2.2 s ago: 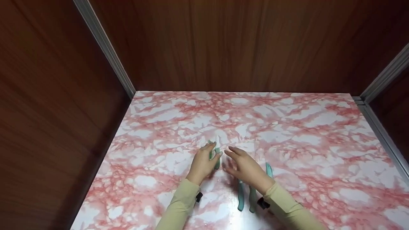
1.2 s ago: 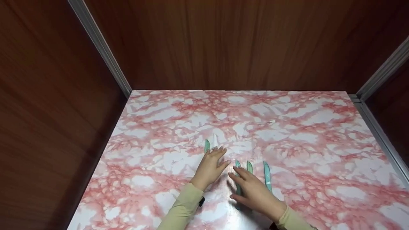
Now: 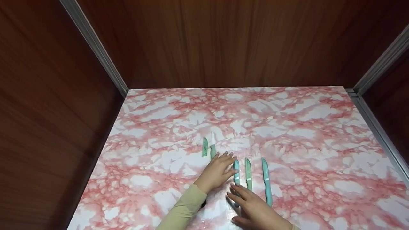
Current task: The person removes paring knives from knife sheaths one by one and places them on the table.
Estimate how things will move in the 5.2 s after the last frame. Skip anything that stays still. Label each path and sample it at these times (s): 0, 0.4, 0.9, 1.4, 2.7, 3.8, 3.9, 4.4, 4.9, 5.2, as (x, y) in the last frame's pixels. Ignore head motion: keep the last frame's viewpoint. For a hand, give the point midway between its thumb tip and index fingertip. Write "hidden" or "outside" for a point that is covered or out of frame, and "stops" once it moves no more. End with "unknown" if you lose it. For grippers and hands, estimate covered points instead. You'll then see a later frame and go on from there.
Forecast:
right hand: (232, 203) (233, 203) (232, 198) (233, 197) (237, 199) (238, 200) (238, 200) (237, 198) stops

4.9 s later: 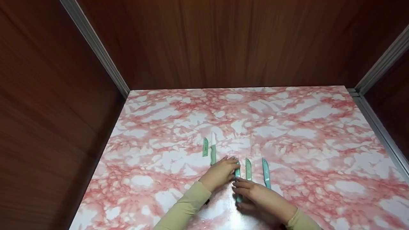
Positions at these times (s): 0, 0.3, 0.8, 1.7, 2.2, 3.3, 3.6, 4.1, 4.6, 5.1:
teal-handled paring knife with white blade: (238, 182) (238, 182) (239, 182) (240, 182) (242, 182) (246, 180) (247, 180) (247, 176) stops
left hand: (241, 170) (243, 170) (244, 170) (242, 171) (241, 172) (240, 179) (241, 179) (244, 176) stops
right hand: (238, 196) (238, 197) (239, 196) (243, 198) (244, 197) (250, 187) (252, 185) (252, 178) (251, 176) (251, 173)

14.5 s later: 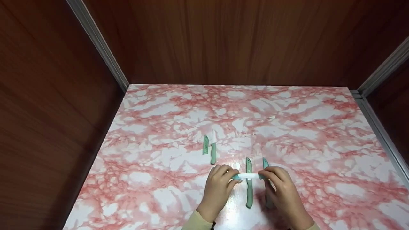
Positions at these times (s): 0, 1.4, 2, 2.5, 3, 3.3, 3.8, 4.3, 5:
teal-handled paring knife with white blade: (260, 176) (264, 176) (264, 176) (265, 175) (263, 176) (263, 176) (261, 176) (258, 175) (251, 171)
teal knife sheath: (235, 177) (234, 173) (234, 172) (229, 176) (232, 175) (231, 174) (233, 174) (232, 173) (226, 168)
left hand: (244, 176) (240, 169) (237, 171) (237, 173) (240, 172) (239, 170) (236, 169) (237, 167) (230, 161)
right hand: (265, 174) (268, 174) (267, 174) (266, 173) (263, 173) (262, 173) (261, 174) (259, 171) (254, 168)

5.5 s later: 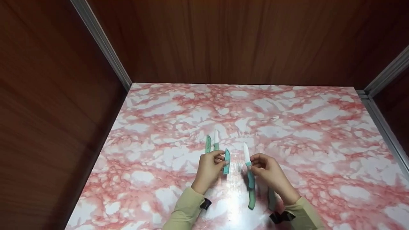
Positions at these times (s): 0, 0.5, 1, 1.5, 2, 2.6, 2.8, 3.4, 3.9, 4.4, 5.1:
teal-handled paring knife with white blade: (249, 165) (241, 159) (240, 151) (237, 148) stops
teal knife sheath: (227, 161) (227, 156) (227, 150) (227, 147) stops
left hand: (230, 154) (230, 149) (230, 144) (230, 141) stops
right hand: (251, 162) (245, 154) (243, 146) (240, 142) stops

